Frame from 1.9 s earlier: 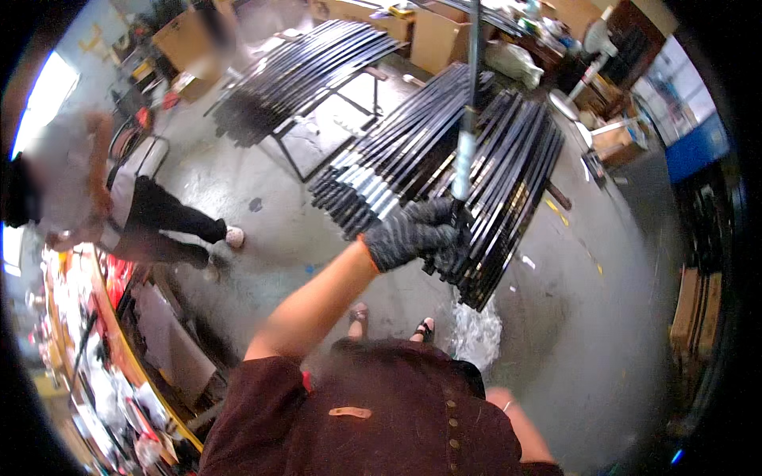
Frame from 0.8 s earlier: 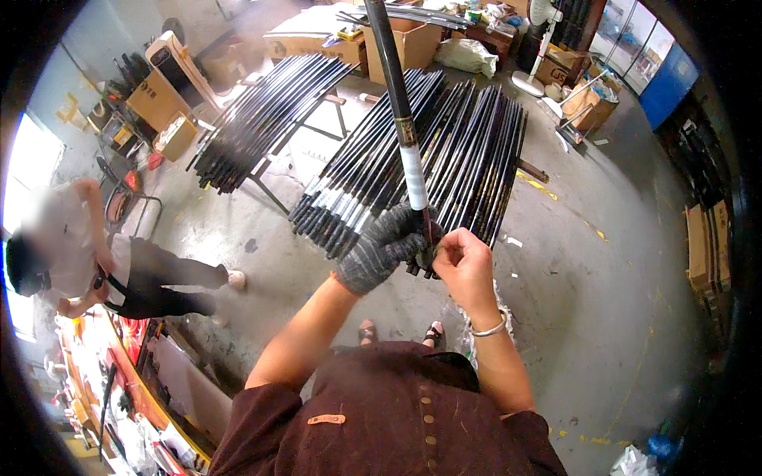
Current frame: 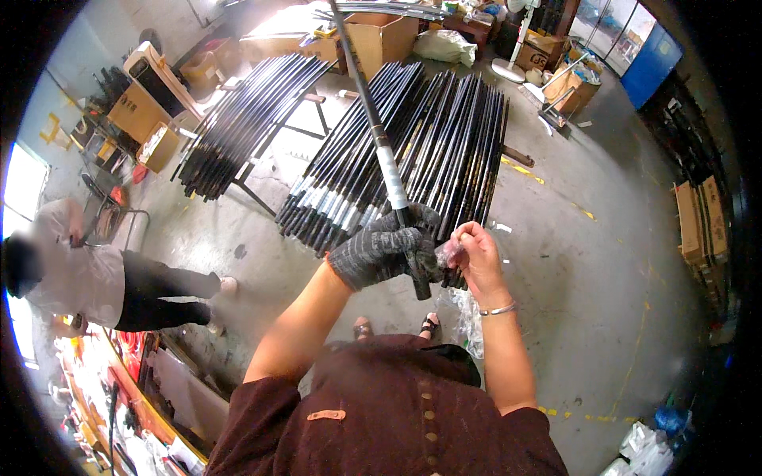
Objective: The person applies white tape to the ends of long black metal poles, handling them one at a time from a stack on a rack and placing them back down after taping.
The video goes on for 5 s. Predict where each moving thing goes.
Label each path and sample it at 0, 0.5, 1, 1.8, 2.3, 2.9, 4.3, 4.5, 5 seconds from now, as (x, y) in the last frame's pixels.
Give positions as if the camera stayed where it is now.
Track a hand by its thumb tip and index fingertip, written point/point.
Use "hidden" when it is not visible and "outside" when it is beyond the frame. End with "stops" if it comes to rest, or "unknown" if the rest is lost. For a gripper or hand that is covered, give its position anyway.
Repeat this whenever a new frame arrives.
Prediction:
long black pole: (380, 138) (397, 140) (400, 152) (439, 148) (401, 159) (428, 207) (371, 154) (371, 158) (462, 193)
bunch of white and clear tape strips: (448, 253) (437, 250) (445, 249) (477, 270) (536, 309) (415, 273) (453, 244) (458, 251) (512, 304)
left hand: (414, 234)/(432, 216) (414, 249)/(433, 227) (424, 265)/(440, 231) (429, 265)/(430, 227) (404, 263)/(399, 231) (392, 291)/(389, 245) (360, 254)/(378, 251) (374, 246)/(379, 241) (428, 284)/(424, 259)
right hand: (462, 234)/(459, 236) (455, 238)/(444, 240) (452, 238)/(447, 240) (532, 252)/(529, 254) (546, 299)/(537, 298) (397, 273)/(400, 273) (498, 223)/(499, 225) (515, 228)/(516, 234) (557, 267)/(553, 266)

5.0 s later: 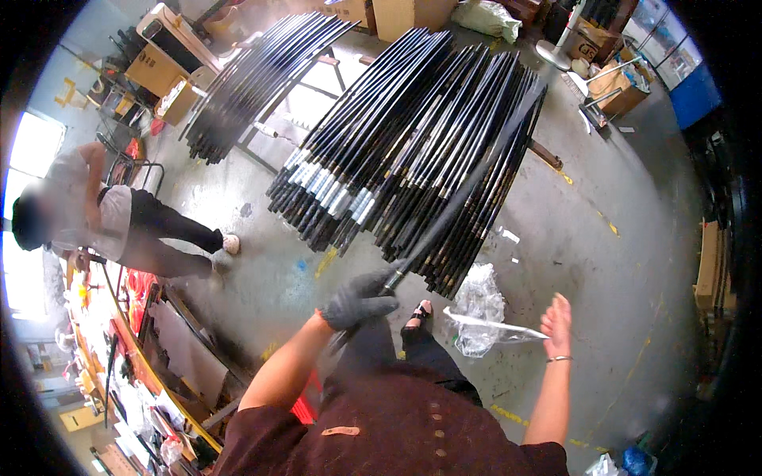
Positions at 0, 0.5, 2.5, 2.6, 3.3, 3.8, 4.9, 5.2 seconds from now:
long black pole: (458, 202) (503, 228) hidden hidden hidden hidden hidden hidden
long black pole: hidden hidden (407, 156) (408, 156) (508, 213) (480, 188) (340, 108) (351, 114)
bunch of white and clear tape strips: (498, 328) (477, 282) hidden hidden (445, 307) (407, 322) (372, 319) (376, 327)
left hand: (394, 303)/(399, 270) (379, 306)/(388, 287) (347, 258)/(354, 259) (349, 260)/(355, 260) (400, 324)/(415, 325) (392, 304)/(409, 282) (333, 277)/(358, 235) (345, 288)/(362, 240)
right hand: (557, 302)/(554, 298) (487, 241)/(485, 233) (491, 334)/(492, 336) (490, 330)/(490, 331) (470, 250)/(461, 242) (416, 285)/(418, 226) (347, 311)/(357, 303) (358, 316)/(360, 318)

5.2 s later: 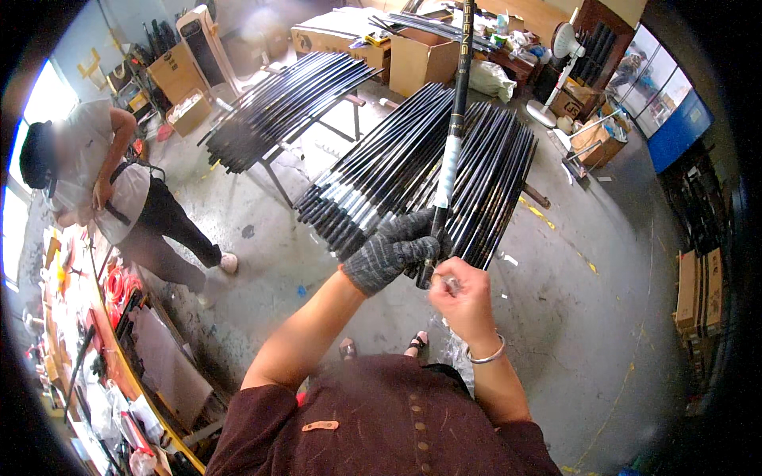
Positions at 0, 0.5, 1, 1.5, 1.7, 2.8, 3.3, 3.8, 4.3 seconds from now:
long black pole: (457, 125) (457, 129) (459, 143) (447, 162) (462, 165) (454, 118) (397, 67) (426, 97) (470, 164)
bunch of white and clear tape strips: (452, 286) (451, 328) (456, 331) (460, 278) (467, 281) (425, 251) (424, 284) (450, 256) (486, 293)
left hand: (436, 247)/(442, 217) (450, 252)/(453, 221) (444, 276)/(448, 252) (434, 297)/(445, 257) (429, 294)/(439, 244) (408, 265)/(408, 244) (394, 284)/(419, 253) (397, 278)/(406, 272) (428, 277)/(428, 278)
right hand: (437, 277)/(438, 280) (441, 276)/(447, 282) (446, 270)/(454, 279) (468, 266)/(473, 277) (485, 272)/(488, 282) (413, 252)/(419, 240) (429, 257)/(431, 254) (466, 261)/(473, 261) (524, 303)/(528, 304)

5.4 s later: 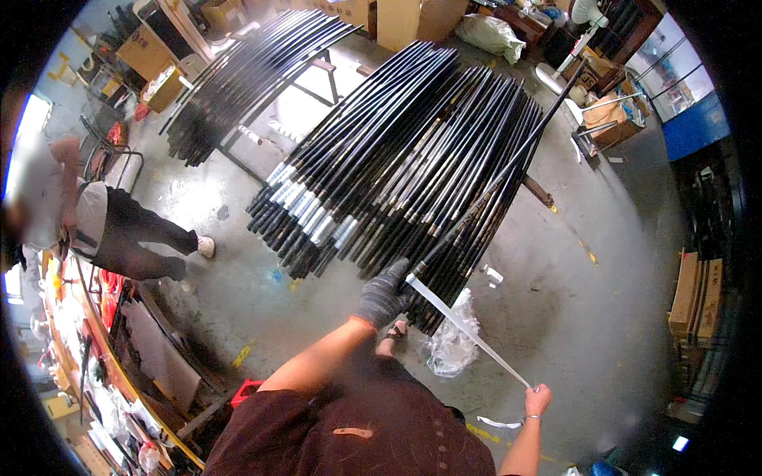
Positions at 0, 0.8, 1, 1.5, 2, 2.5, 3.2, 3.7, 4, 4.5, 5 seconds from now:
long black pole: (491, 193) (418, 136) (411, 158) hidden hidden hidden hidden hidden hidden hidden hidden
long black pole: hidden hidden hidden hidden (393, 182) (398, 169) (468, 178) (468, 203) (407, 127) (416, 7) (424, 36)
bunch of white and clear tape strips: (488, 351) (511, 383) (509, 412) (510, 435) (514, 415) (505, 389) (502, 378) (450, 386) (419, 378) (372, 362) (399, 343)
left hand: (410, 294)/(407, 267) (376, 229)/(370, 205) (376, 235)/(377, 210) (374, 263)/(367, 251) (331, 279)/(331, 279) (339, 267)/(340, 262) (382, 339)/(393, 302) (422, 352)/(447, 317) (384, 336)/(389, 313) (376, 326)/(379, 275) (372, 362)/(378, 341)
right hand: (531, 390)/(535, 394) (532, 412)/(532, 418) (527, 438)/(521, 440) (524, 437)/(519, 442) (539, 416)/(537, 420) (539, 399)/(535, 403) (512, 349)/(518, 333) (423, 390)/(437, 368) (373, 356)/(381, 338) (369, 334)/(376, 331) (420, 308)/(425, 308)

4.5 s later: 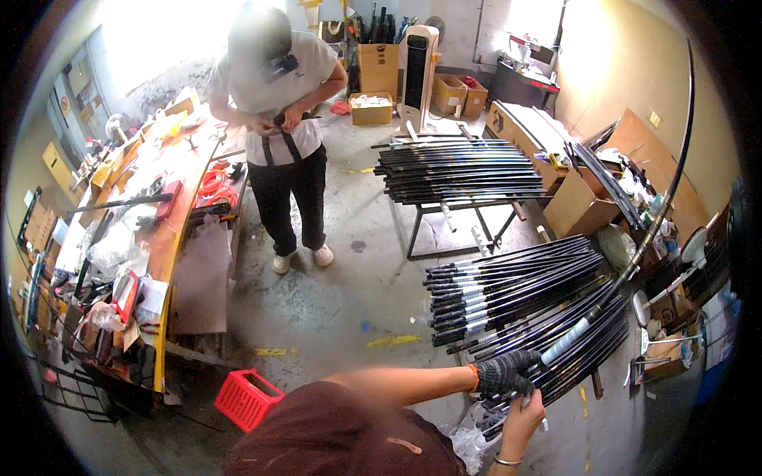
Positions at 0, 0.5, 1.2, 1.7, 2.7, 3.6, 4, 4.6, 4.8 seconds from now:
long black pole: (643, 252) (645, 270) (651, 343) (608, 291) (608, 311) (616, 315) (617, 379) (583, 327) (561, 315)
bunch of white and clear tape strips: (506, 416) (499, 423) (513, 432) (516, 458) (527, 400) (529, 426) outside outside outside
left hand: (528, 392)/(542, 365) (521, 410)/(528, 400) (515, 425)/(538, 408) (516, 378)/(527, 367) (515, 394)/(531, 367) (493, 405)/(498, 400) (535, 434)/(546, 426) (521, 381)/(527, 361) (506, 355)/(513, 339)
right hand: (522, 395)/(525, 396) (533, 403)/(535, 404) (554, 415)/(554, 417) (550, 466)/(550, 469) (528, 395)/(530, 396) (545, 430)/(547, 436) outside outside outside

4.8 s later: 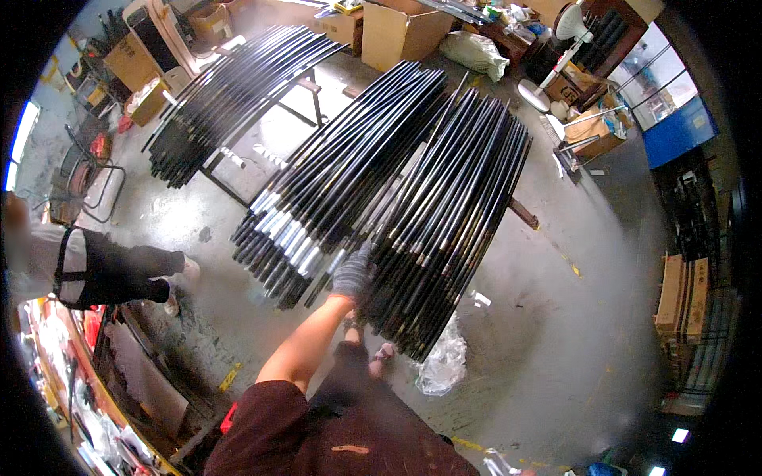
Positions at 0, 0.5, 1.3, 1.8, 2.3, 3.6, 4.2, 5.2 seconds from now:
long black pole: hidden hidden (376, 211) (382, 204) (390, 200) (393, 278) (499, 349) (593, 322)
bunch of white and clear tape strips: (500, 463) (480, 455) (487, 365) (475, 365) hidden hidden hidden hidden
left hand: (370, 267)/(367, 243) (371, 263)/(370, 243) (309, 302)/(314, 306) (320, 303)/(326, 299) (316, 306)/(325, 301) (377, 405)/(382, 366) (456, 442)/(463, 408) (536, 430)/(542, 384)
right hand: (529, 455)/(530, 456) (508, 451)/(506, 453) (515, 370)/(513, 375) (489, 382)/(500, 375) (484, 404)/(483, 406) (474, 453)/(474, 453) outside (535, 394)/(533, 388)

